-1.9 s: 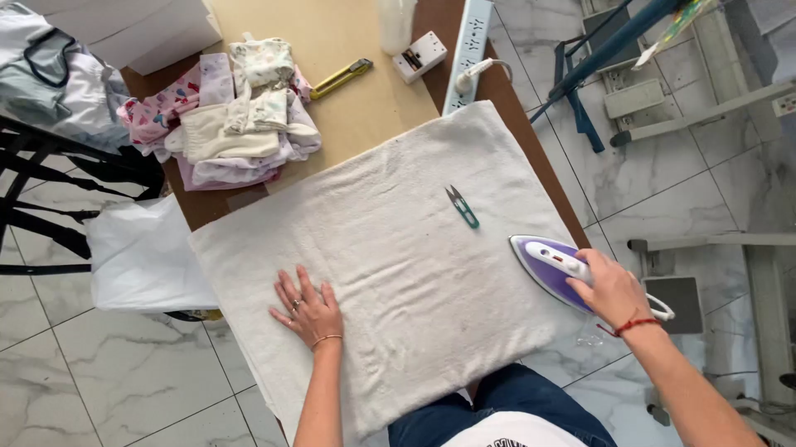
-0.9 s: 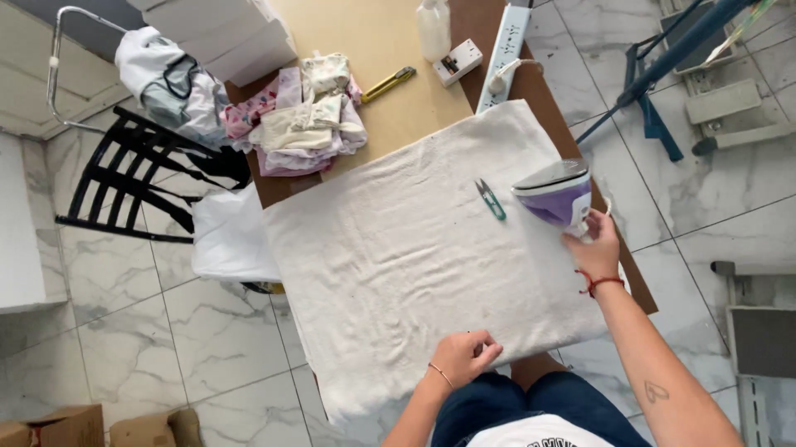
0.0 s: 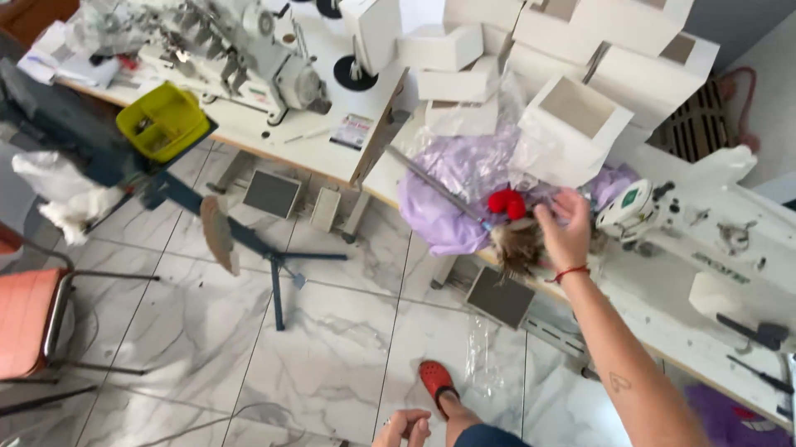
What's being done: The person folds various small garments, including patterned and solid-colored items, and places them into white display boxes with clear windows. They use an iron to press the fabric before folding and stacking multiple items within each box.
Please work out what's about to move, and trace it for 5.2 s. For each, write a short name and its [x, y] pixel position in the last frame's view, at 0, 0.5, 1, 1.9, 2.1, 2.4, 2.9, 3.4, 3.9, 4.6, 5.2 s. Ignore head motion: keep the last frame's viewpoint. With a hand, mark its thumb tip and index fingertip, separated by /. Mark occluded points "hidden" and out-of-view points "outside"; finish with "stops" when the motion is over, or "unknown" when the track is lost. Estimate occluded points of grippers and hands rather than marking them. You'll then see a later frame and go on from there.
white window display box: [575, 123] [573, 112] [463, 313] outside outside outside outside outside outside outside outside
left hand: [422, 416]/[428, 415] [465, 383]/[471, 375] [460, 383]/[406, 327] outside outside outside outside outside outside outside outside
right hand: [540, 205]/[560, 190] [580, 157]/[608, 96] [522, 347]/[498, 349] outside outside outside outside outside outside outside outside

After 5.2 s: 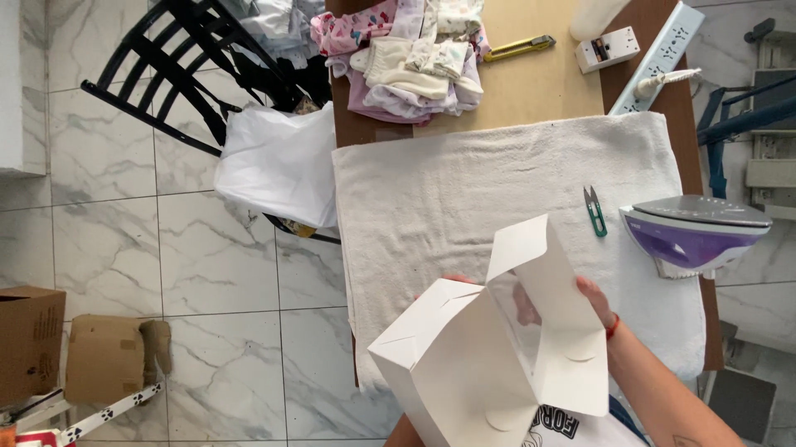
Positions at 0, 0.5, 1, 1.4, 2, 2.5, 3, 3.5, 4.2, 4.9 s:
white window display box: [479, 354] [492, 168] [499, 116] [499, 116] [492, 168] [500, 200] [495, 209] stops
folded cream garment: [405, 68] [405, 68] [402, 65] [410, 79] [577, 166] [490, 233] [477, 239] [479, 233] [486, 236] [486, 236]
bear-print baby shirt: [446, 35] [446, 35] [446, 35] [446, 35] [446, 35] [446, 35] [446, 35] [446, 35] [453, 19] [491, 264]
left hand: [391, 279]/[410, 271] [399, 174]/[396, 171] [428, 82]/[421, 74] [357, 65]/[365, 55] [462, 207]/[461, 173] [471, 261]/[461, 256] [461, 264]/[445, 262] [399, 191]/[398, 194] [434, 39]/[433, 47] [453, 312]/[476, 316]
right hand: [581, 274]/[520, 280] [520, 145]/[508, 143] [493, 114]/[486, 94] [514, 127]/[509, 99] [582, 180]/[582, 160] [490, 216]/[496, 203] [494, 237]/[495, 215] [505, 238]/[490, 229] [508, 257]/[496, 251] [504, 262]/[474, 256]

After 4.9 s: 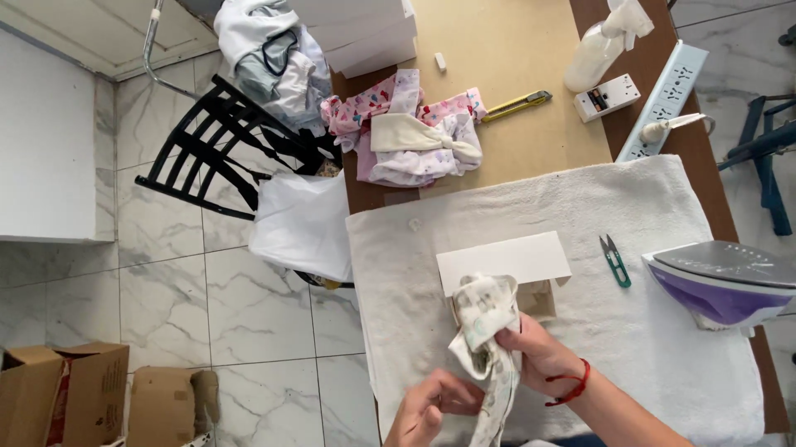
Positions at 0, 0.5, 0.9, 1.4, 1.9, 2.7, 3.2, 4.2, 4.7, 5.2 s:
bear-print baby shirt: [488, 338] [591, 380] [587, 348] [599, 377] [599, 377] [599, 377] [599, 377] [605, 385] outside outside
cream knotted baby hat: [413, 135] [413, 135] [410, 123] [450, 357] [492, 377] [511, 367] [492, 296] [495, 287] stops
left hand: [437, 406]/[469, 400] [415, 184]/[415, 181] [426, 145]/[417, 130] [462, 349]/[454, 340] [487, 388]/[493, 391] [496, 388]/[489, 374] [471, 295]/[465, 273] [588, 379]/[562, 345] [507, 413]/[527, 425] outside
right hand: [500, 336]/[475, 325] [590, 391]/[574, 362] [588, 334]/[590, 299] [478, 397]/[471, 342] [504, 402]/[494, 386] [539, 386]/[536, 365] [511, 280]/[506, 264] [599, 374]/[591, 336] [629, 426]/[610, 414] outside/[627, 445]

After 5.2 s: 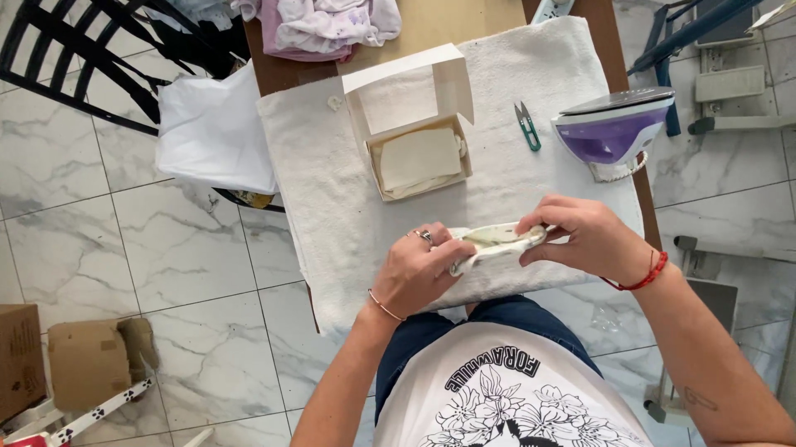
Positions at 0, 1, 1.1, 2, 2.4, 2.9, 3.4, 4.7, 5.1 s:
bear-print baby shirt: [495, 243] [448, 323] [451, 325] [458, 254] [454, 216] [440, 216] [443, 217] [448, 211] [451, 221]
left hand: [462, 258]/[474, 251] [429, 352]/[432, 338] [419, 363]/[427, 345] [364, 295]/[371, 302] [481, 261]/[488, 261] [414, 270]/[430, 260] [420, 263]/[432, 253] [448, 299]/[457, 263] [437, 276]/[442, 269]
right hand: [520, 256]/[525, 235] [475, 296]/[472, 293] [502, 308]/[502, 292] [574, 244]/[572, 241] [530, 251]/[520, 252] [484, 275]/[463, 265] [470, 247]/[457, 232] [485, 284]/[471, 256] [495, 266]/[489, 264]

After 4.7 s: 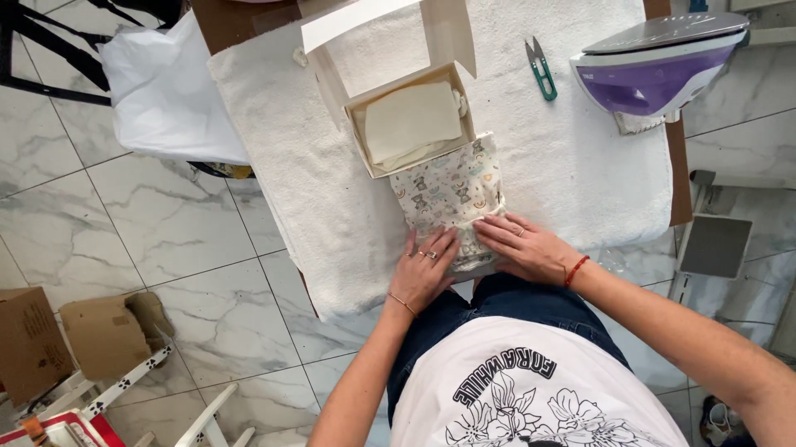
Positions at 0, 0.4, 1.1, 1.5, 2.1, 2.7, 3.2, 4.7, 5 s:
white window display box: [400, 94] [400, 94] [400, 94] [400, 94] [400, 94] [400, 94] [400, 94] [409, 108] [427, 137]
bear-print baby shirt: [449, 199] [451, 211] [446, 205] [446, 166] [406, 118] [409, 117] [405, 115] [458, 105] [409, 107]
left hand: [452, 279]/[461, 242] [439, 258]/[445, 249] [413, 219]/[389, 212] [407, 181]/[376, 180] [376, 158]/[380, 151] [386, 147]/[366, 106] [390, 155]/[382, 153] [450, 133]/[455, 126] [356, 203]/[361, 182]
right hand: [493, 265]/[477, 237] [504, 244]/[497, 242] [484, 199]/[500, 179] [484, 164]/[494, 145] [451, 111]/[456, 96] [444, 116]/[433, 78] [454, 109]/[442, 86] [492, 56]/outside [507, 108]/[475, 66]

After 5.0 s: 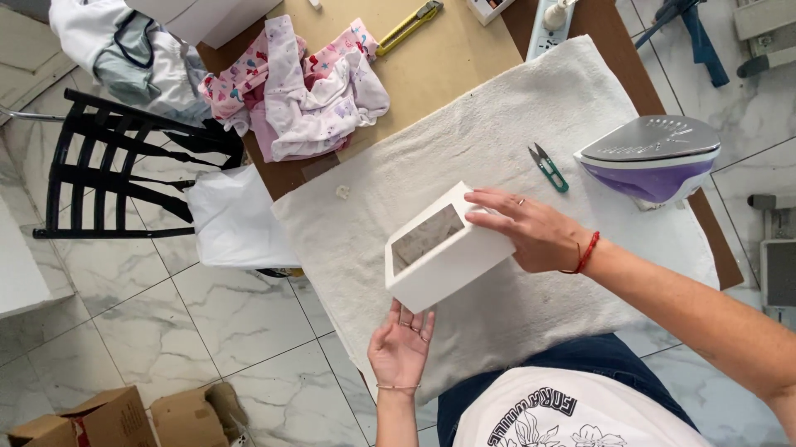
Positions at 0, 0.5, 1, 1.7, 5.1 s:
white window display box: [448, 247] [442, 244] [444, 239] [442, 230] hidden
left hand: [393, 322]/[396, 300] [393, 287]/[398, 281] [409, 284]/[406, 276] [413, 271]/[399, 258] outside
right hand: [507, 236]/[471, 219] [513, 222]/[455, 192] [501, 246]/[480, 231] [495, 236]/[493, 233] outside

